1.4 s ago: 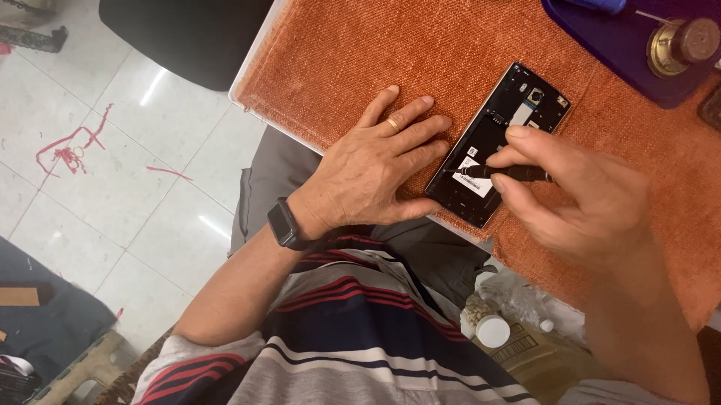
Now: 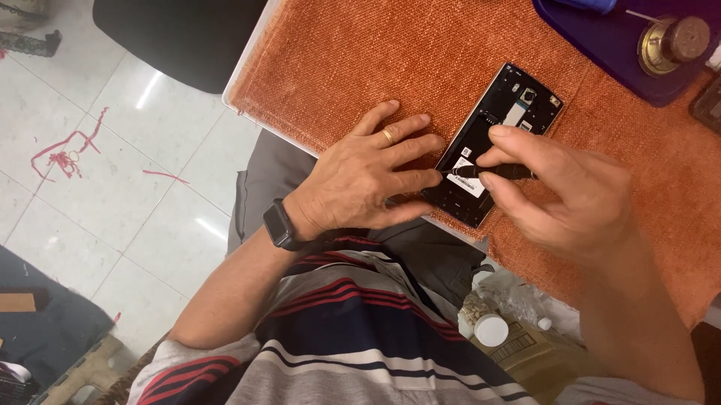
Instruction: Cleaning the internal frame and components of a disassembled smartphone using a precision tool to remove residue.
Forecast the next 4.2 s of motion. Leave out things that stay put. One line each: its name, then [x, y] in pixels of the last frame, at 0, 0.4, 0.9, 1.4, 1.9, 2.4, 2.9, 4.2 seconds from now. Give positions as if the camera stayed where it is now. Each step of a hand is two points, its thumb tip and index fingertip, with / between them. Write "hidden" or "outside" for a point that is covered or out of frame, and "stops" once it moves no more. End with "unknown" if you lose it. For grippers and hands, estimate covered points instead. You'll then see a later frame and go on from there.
left hand: [433, 208]/[438, 176] [436, 204]/[434, 176] [433, 197]/[423, 179] [432, 200]/[424, 178] [430, 208]/[437, 174] [434, 203]/[432, 179] [433, 204]/[432, 179] [431, 207]/[437, 164]
right hand: [481, 164]/[500, 134] [485, 163]/[511, 130] [479, 165]/[505, 131] [480, 163]/[490, 140] [482, 151]/[488, 121] [488, 152]/[503, 121] [489, 150]/[499, 120] [464, 155]/[472, 132]

